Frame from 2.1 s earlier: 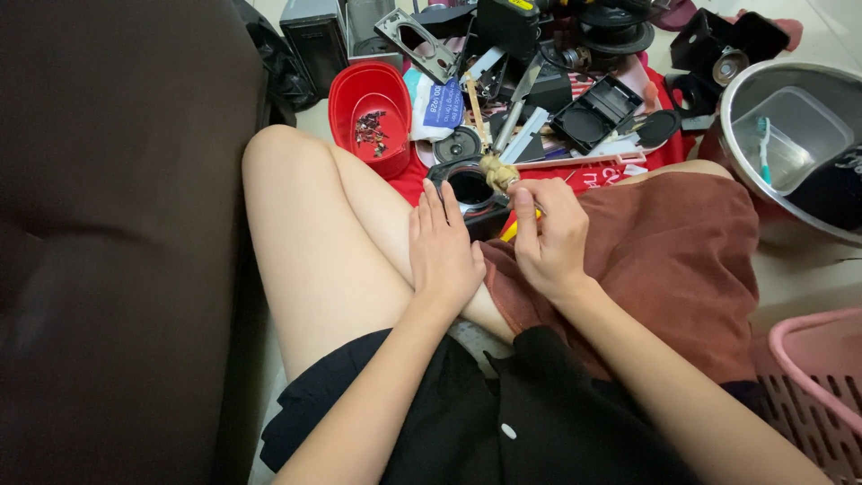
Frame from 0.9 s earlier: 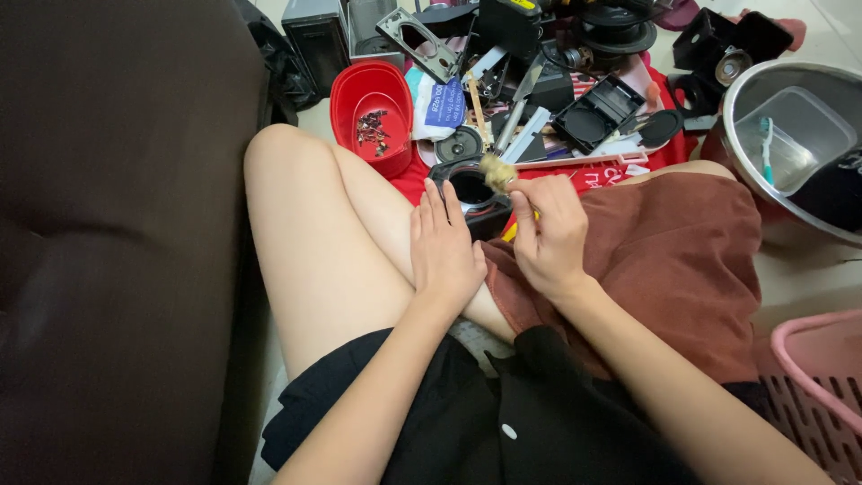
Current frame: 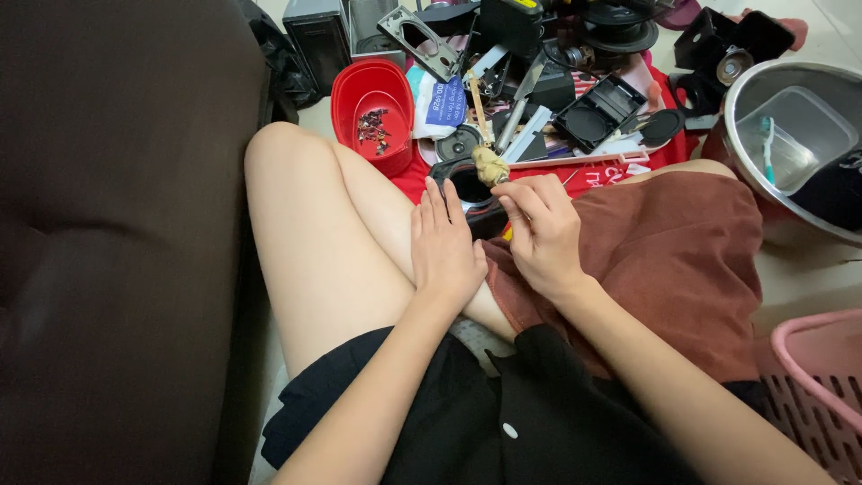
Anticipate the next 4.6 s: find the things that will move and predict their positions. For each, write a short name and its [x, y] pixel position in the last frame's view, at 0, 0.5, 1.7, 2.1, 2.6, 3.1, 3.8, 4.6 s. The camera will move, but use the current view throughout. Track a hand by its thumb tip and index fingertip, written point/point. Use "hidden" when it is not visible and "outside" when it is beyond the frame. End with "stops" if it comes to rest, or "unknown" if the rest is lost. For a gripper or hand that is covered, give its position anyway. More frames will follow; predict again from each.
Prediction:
screwdriver with beige wrapped handle: [490, 166] [482, 172] [479, 169] [481, 176] [479, 173] [478, 171] [461, 181] [478, 163]
right hand: [501, 192]/[491, 189] [494, 199]/[480, 191] [492, 200]/[479, 191] [492, 201]/[479, 193] [489, 202]/[476, 194] [490, 201]/[475, 192] [471, 216]/[458, 209] [490, 202]/[475, 195]

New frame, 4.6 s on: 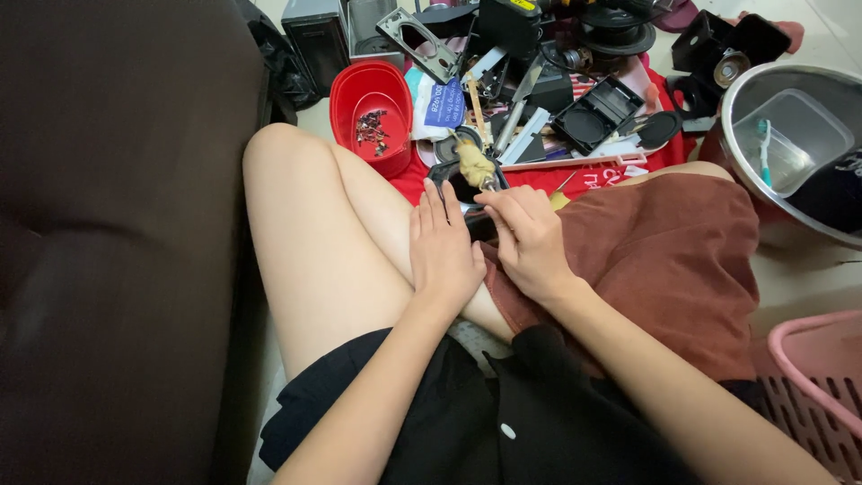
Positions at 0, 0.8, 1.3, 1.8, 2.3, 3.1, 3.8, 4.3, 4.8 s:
screwdriver with beige wrapped handle: [475, 164] [489, 168] [487, 171] [489, 170] [492, 166] [493, 164] [494, 182] [501, 174] [506, 178]
right hand: [487, 203]/[472, 196] [495, 197]/[484, 200] [498, 197]/[486, 201] [499, 195]/[486, 199] [502, 195]/[489, 197] [505, 195]/[491, 197] [512, 196]/[500, 201] [518, 190]/[505, 196] [526, 192]/[509, 198]

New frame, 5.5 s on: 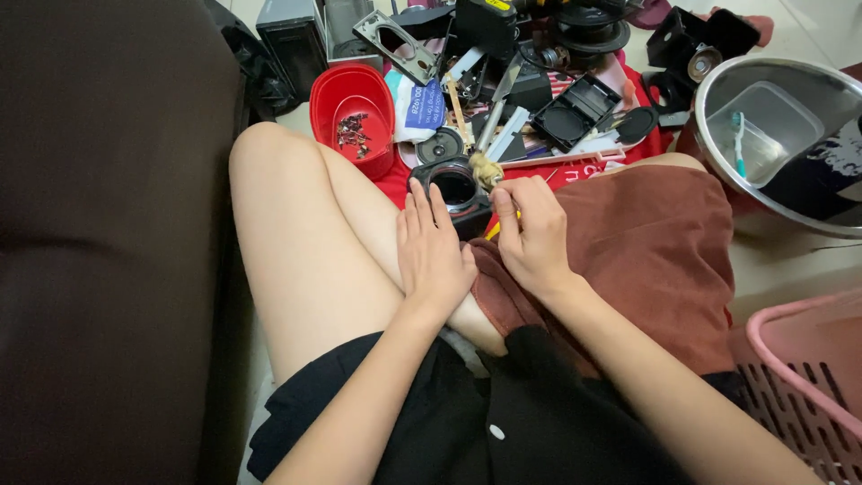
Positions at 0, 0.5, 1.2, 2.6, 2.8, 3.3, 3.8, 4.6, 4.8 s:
screwdriver with beige wrapped handle: [485, 170] [483, 163] [468, 178] [434, 219] [429, 211] [483, 196] stops
left hand: [466, 250]/[431, 185] [471, 254]/[456, 196] [475, 253]/[462, 199] [463, 195]/[446, 204] [459, 209]/[444, 213] [470, 224]/[426, 187] [473, 237]/[427, 190] stops
right hand: [499, 187]/[489, 198] [489, 187]/[488, 194] [487, 207]/[477, 208] [442, 240]/[445, 213] [434, 222]/[440, 184] [464, 207]/[475, 186] stops

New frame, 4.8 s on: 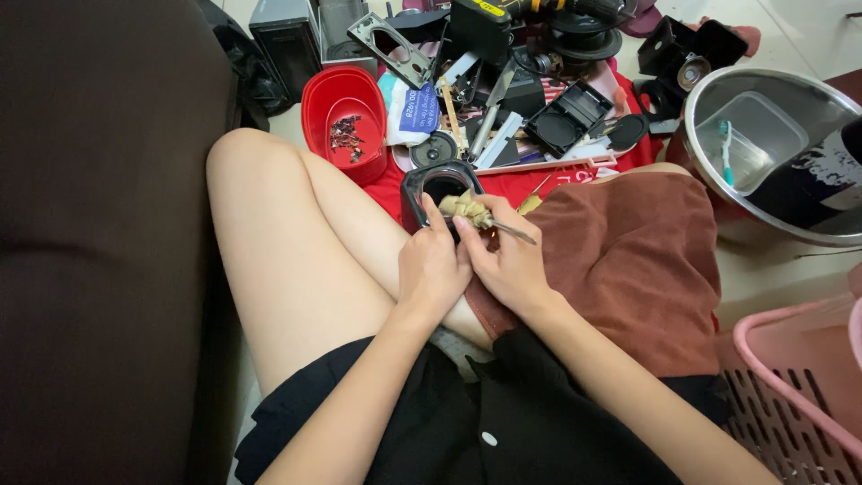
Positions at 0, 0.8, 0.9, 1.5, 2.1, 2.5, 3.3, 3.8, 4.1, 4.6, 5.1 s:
screwdriver with beige wrapped handle: [471, 210] [491, 218] [491, 220] [461, 205] [453, 193] [461, 187] [502, 181] [517, 176] [510, 181] [471, 171] [394, 137]
left hand: [468, 243]/[421, 198] [484, 243]/[461, 204] [478, 244]/[463, 215] [468, 233]/[448, 222] [476, 208]/[447, 235] [482, 203]/[454, 231] [523, 202]/[492, 232] [535, 193]/[518, 219] [527, 195]/[511, 220] [489, 185]/[474, 210] [409, 150]/[398, 175]
right hand: [455, 221]/[470, 200] [473, 206]/[480, 229] [474, 210]/[485, 237] [468, 217]/[477, 220] [479, 219]/[485, 212] [484, 205]/[485, 228] [505, 194]/[501, 204] [514, 186]/[507, 196] [511, 192]/[502, 203] [485, 205]/[484, 208] [493, 148]/[503, 140]

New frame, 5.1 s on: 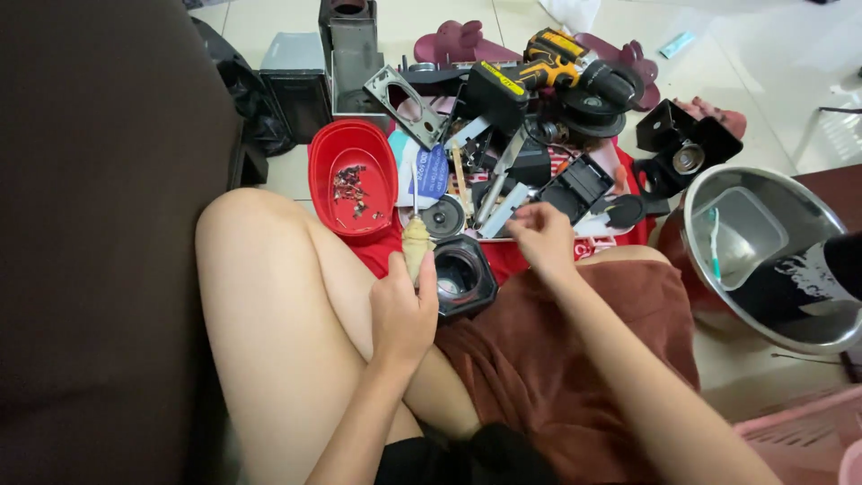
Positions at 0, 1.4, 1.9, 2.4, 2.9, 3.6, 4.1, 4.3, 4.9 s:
screwdriver with beige wrapped handle: [416, 238] [562, 207] [587, 256] [581, 264] [565, 261] [545, 259] stops
translucent white plastic strip: [505, 210] [743, 171] [731, 167] [724, 137] [718, 151] [752, 146] [748, 155] [739, 155] [711, 153]
left hand: [431, 257]/[416, 275] [578, 226]/[553, 241] [597, 274]/[566, 283] [588, 280]/[557, 289] [569, 278]/[545, 287] [549, 273]/[531, 286] stops
right hand: [509, 225]/[519, 216] [718, 173]/[724, 179] [729, 174]/[713, 176] [704, 149]/[696, 152] [705, 160]/[690, 169] [753, 156]/[728, 173] [742, 162]/[704, 176] [695, 218]/[672, 224] [705, 159]/[682, 168]

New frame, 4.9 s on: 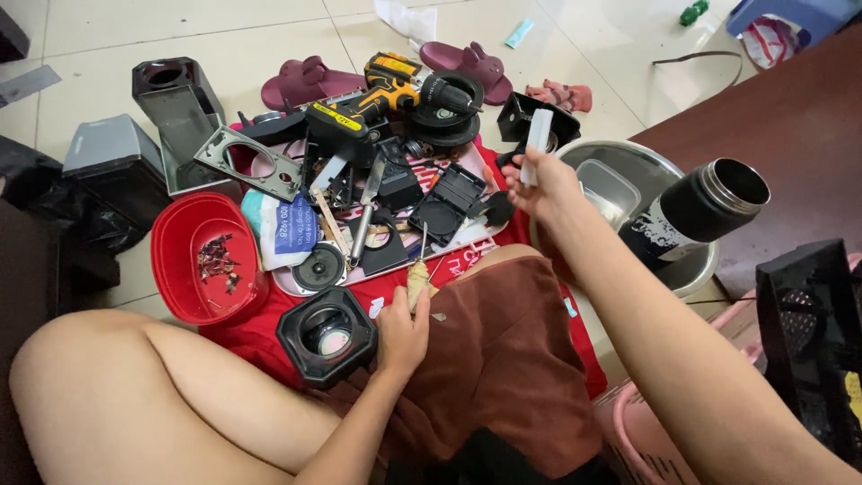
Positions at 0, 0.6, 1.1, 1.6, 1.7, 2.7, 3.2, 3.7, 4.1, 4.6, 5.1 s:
screwdriver with beige wrapped handle: [418, 276] [418, 276] [418, 276] [433, 258] [435, 256] [321, 278] [319, 291] [304, 307] stops
black octagonal speaker housing: [327, 334] [327, 334] [327, 334] [327, 334] [327, 334] [317, 322] stops
translucent white plastic strip: [536, 140] [477, 189] [388, 216] stops
left hand: [423, 291]/[414, 308] [425, 290]/[415, 304] [425, 290]/[415, 306] [450, 285]/[434, 296] [445, 287]/[422, 290] [349, 351]/[307, 292] [328, 326]/[307, 301] [322, 318]/[305, 303] [323, 319]/[309, 305] stops
right hand: [536, 145]/[521, 157] [472, 193]/[467, 201] [461, 224]/[475, 224] [439, 256]/[434, 252] [433, 247]/[431, 243] [301, 290]/[309, 252] [303, 297]/[309, 265] [292, 310]/[284, 289] stops

